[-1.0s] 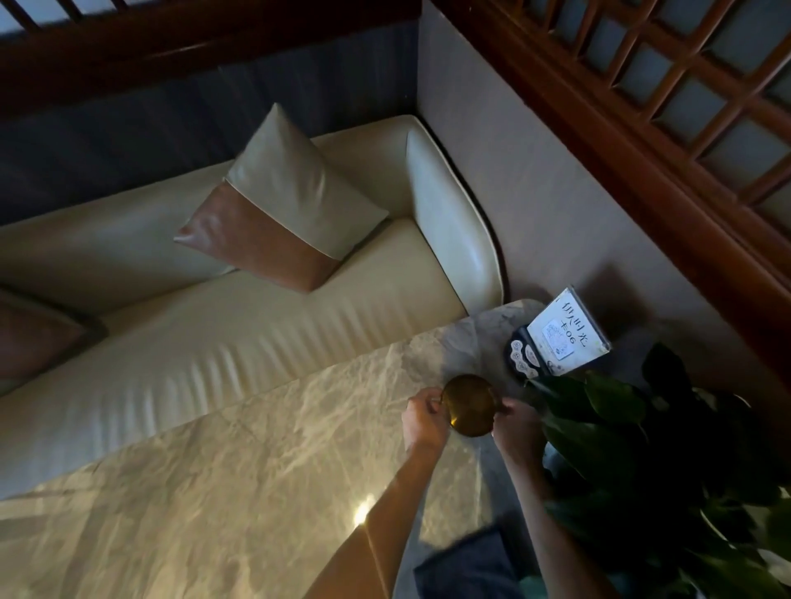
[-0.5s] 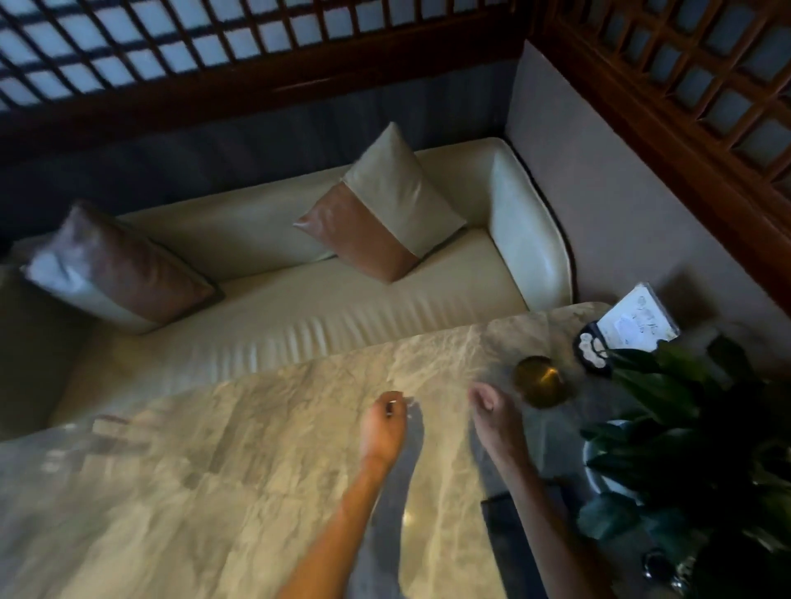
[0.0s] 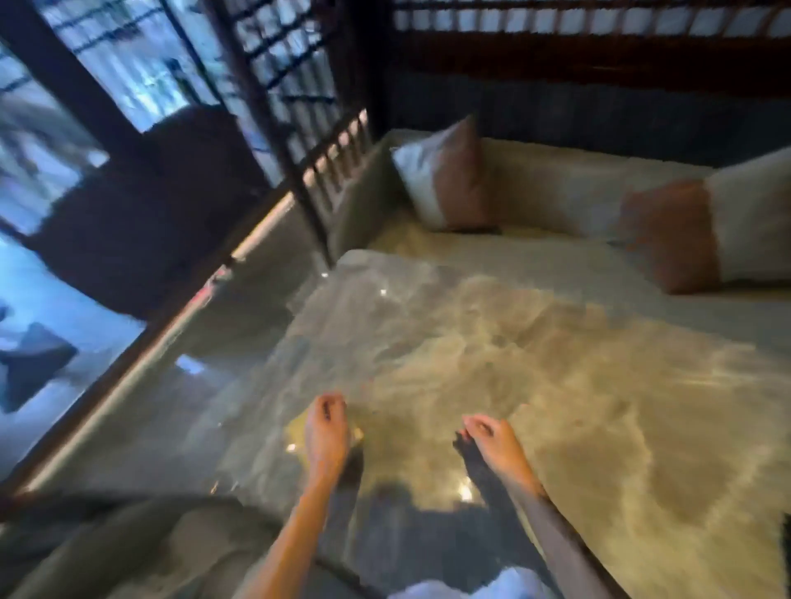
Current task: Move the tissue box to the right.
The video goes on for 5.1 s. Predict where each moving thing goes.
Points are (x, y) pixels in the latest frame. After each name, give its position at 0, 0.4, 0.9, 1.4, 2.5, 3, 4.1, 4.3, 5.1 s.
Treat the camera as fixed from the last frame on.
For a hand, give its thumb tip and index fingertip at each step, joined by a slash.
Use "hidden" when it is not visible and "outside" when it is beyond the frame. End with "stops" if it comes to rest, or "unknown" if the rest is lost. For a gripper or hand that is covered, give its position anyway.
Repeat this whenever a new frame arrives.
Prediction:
yellow square tissue box: (321, 436) (321, 436) (318, 438) (329, 438) (591, 506) outside outside stops
left hand: (341, 405)/(347, 409) (255, 453)/(257, 453) (282, 454)/(271, 440) (288, 450)/(287, 418) (574, 531)/(575, 485) outside/(701, 584) outside outside outside
right hand: (466, 429)/(459, 432) (339, 432)/(343, 424) (330, 446)/(345, 424) (344, 451)/(348, 430) (651, 553)/(653, 522) outside outside outside outside

